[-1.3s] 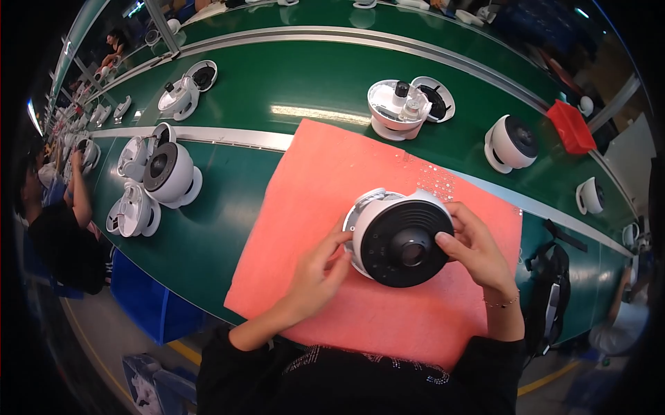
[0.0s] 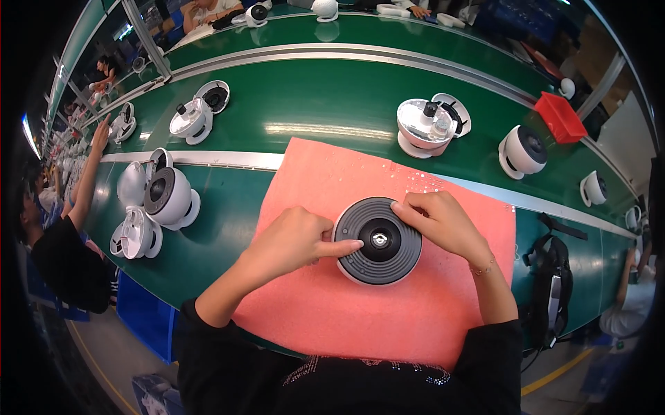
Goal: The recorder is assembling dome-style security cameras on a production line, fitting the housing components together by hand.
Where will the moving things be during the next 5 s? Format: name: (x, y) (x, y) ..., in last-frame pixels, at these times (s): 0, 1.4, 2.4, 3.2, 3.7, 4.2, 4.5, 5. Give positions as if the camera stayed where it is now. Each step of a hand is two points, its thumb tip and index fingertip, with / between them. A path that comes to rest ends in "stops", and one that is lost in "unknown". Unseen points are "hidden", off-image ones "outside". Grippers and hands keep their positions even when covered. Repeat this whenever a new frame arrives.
white dome camera with black face: (378, 241) (404, 215) (466, 134) (485, 143) stops
white dome camera with black face: (426, 127) (426, 127) (426, 127) (511, 147) (536, 122) (392, 228) (384, 240) (381, 245)
left hand: (359, 249)/(320, 253) (364, 232)/(350, 173) (408, 198)/(397, 157) (393, 242)/(391, 195) (386, 213)/(392, 190) (257, 249)/(315, 247) (271, 289)/(313, 268) (275, 287)/(324, 275)
right hand: (396, 207)/(416, 224) (370, 208)/(398, 166) (450, 129)/(433, 128) (503, 154)/(504, 167) (543, 147)/(545, 128) (413, 185)/(380, 169) (396, 197)/(380, 195) (326, 366)/(291, 339)

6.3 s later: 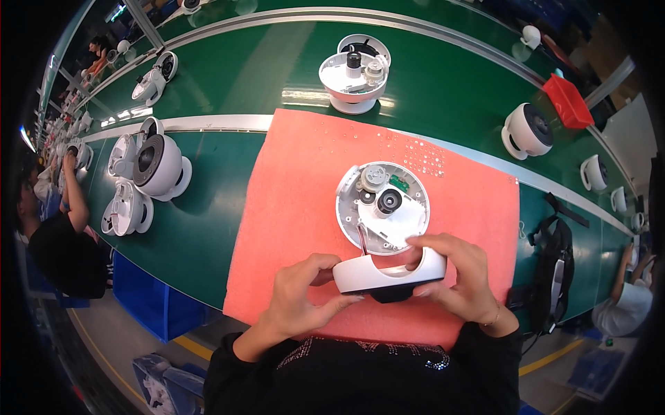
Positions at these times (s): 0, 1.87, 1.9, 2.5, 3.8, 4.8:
white dome camera with black face: (382, 218) (394, 218) (393, 218) (385, 209) (389, 208) (483, 122)
left hand: (358, 298)/(343, 261) (354, 258)/(364, 238) (353, 259)/(362, 240) (379, 242)/(345, 220) (350, 219)/(314, 226) (299, 166)/(309, 109)
right hand: (405, 299)/(412, 249) (444, 238)/(429, 182) (444, 237)/(427, 182) (406, 182)/(398, 174) (396, 196)/(396, 145) (392, 167)/(398, 83)

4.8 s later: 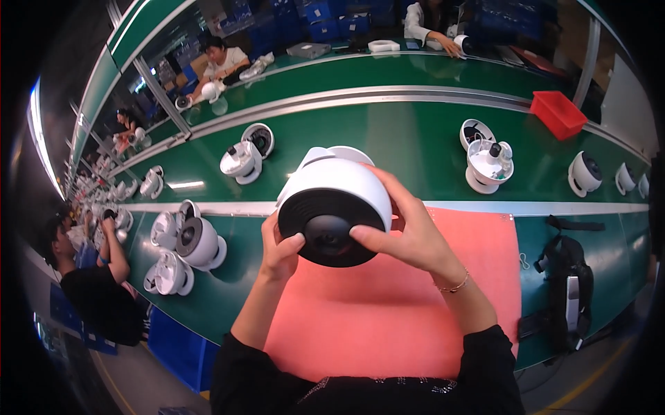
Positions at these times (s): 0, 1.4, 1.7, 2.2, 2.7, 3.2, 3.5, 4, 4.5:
white dome camera with black face: (334, 207) (389, 152) (406, 156) stops
white dome camera with black face: (488, 164) (525, 166) (528, 164) (373, 165) (332, 248) (321, 253) (333, 259) (343, 300) (346, 299)
left hand: (299, 240)/(307, 198) (354, 146)/(348, 149) (347, 157)/(341, 158) (290, 244)/(336, 232) (260, 289)/(287, 275) (308, 268)/(299, 250) (336, 274)/(315, 240) (336, 326)/(339, 299) (329, 321)/(333, 303)
right hand: (356, 234)/(361, 169) (514, 170)/(518, 184) (523, 173)/(533, 178) (408, 180)/(399, 162) (374, 246)/(372, 217) (400, 278)/(373, 261) (403, 290)/(383, 272) (387, 321)/(360, 295) (380, 297)/(379, 276)

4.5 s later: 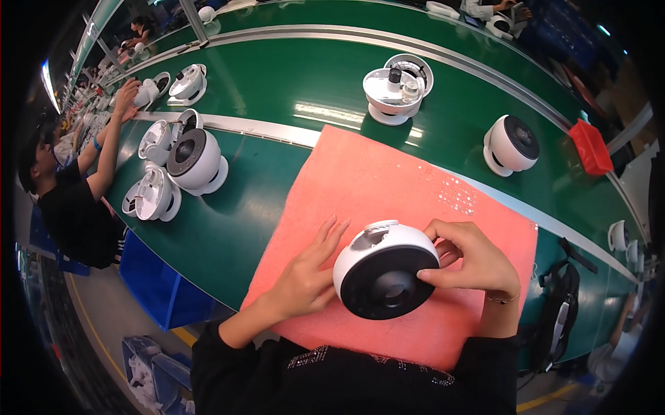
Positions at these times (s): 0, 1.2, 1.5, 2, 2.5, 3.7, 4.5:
white dome camera with black face: (386, 271) (388, 266) (386, 266) (393, 248) (404, 189) (407, 107) (422, 111)
white dome camera with black face: (393, 94) (393, 94) (393, 94) (393, 94) (393, 94) (393, 94) (541, 136)
left hand: (343, 285)/(352, 265) (362, 279)/(322, 265) (362, 280)/(321, 264) (374, 296)/(368, 213) (357, 215)/(357, 150) (393, 98)/(367, 93) (406, 98)/(387, 95)
right hand: (421, 276)/(421, 250) (397, 290)/(415, 252) (400, 302)/(376, 267) (397, 278)/(417, 219) (416, 207)/(435, 134) (497, 143)/(487, 147) (515, 145)/(519, 147)

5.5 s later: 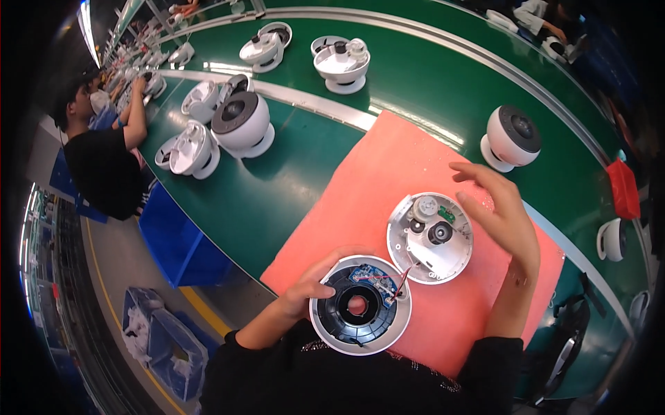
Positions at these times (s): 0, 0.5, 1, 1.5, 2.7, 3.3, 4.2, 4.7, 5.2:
white dome camera with black face: (426, 241) (415, 237) (438, 252) (433, 235) (428, 235) (427, 233) (528, 174) (568, 138) (568, 172)
white dome camera with black face: (341, 64) (341, 64) (341, 64) (341, 64) (341, 64) (341, 64) (341, 64) (430, 97) (472, 120)
left hand: (334, 294)/(369, 251) (347, 287)/(368, 264) (382, 273)/(405, 268) (403, 265)/(386, 254) (407, 246)/(366, 253) (398, 243)/(352, 246) (452, 193)/(451, 129) (487, 101)/(496, 97) (488, 130)/(468, 126)
right hand: (463, 194)/(457, 172) (435, 349)/(421, 334) (480, 264)/(475, 218) (467, 227)/(453, 197) (440, 258)/(427, 232) (448, 220)/(453, 189) (507, 209)/(533, 133) (537, 172)/(569, 134) (557, 170)/(543, 170)

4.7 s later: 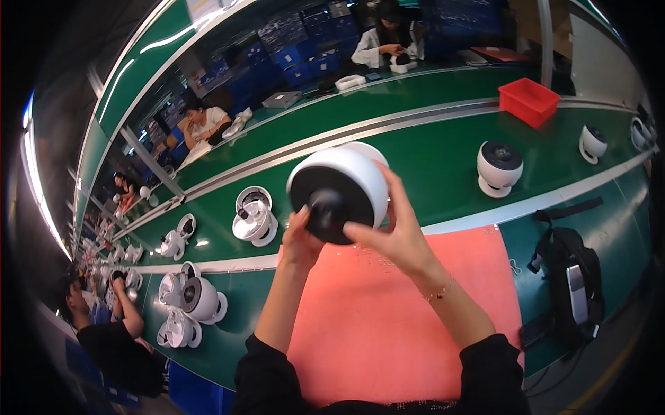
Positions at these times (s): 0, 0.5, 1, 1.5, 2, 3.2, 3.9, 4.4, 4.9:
white dome camera with black face: (338, 194) (428, 174) (449, 181) stops
white dome camera with black face: (341, 195) (355, 195) (344, 196) (297, 242) (304, 287) (329, 342) (327, 341) (323, 339) (331, 340)
left hand: (301, 208)/(319, 190) (360, 198)/(352, 205) (322, 206)/(326, 207) (259, 233)/(285, 226) (323, 255)/(333, 262) (318, 373)/(314, 359) (318, 363)/(298, 370) (316, 362)/(295, 365) (314, 359)/(292, 366)
right hand: (350, 229)/(374, 166) (431, 175)/(432, 180) (445, 190)/(455, 149) (395, 234)/(389, 222) (403, 325)/(402, 320) (330, 333)/(328, 311) (321, 325)/(339, 305) (329, 370)/(295, 354) (310, 315)/(312, 283)

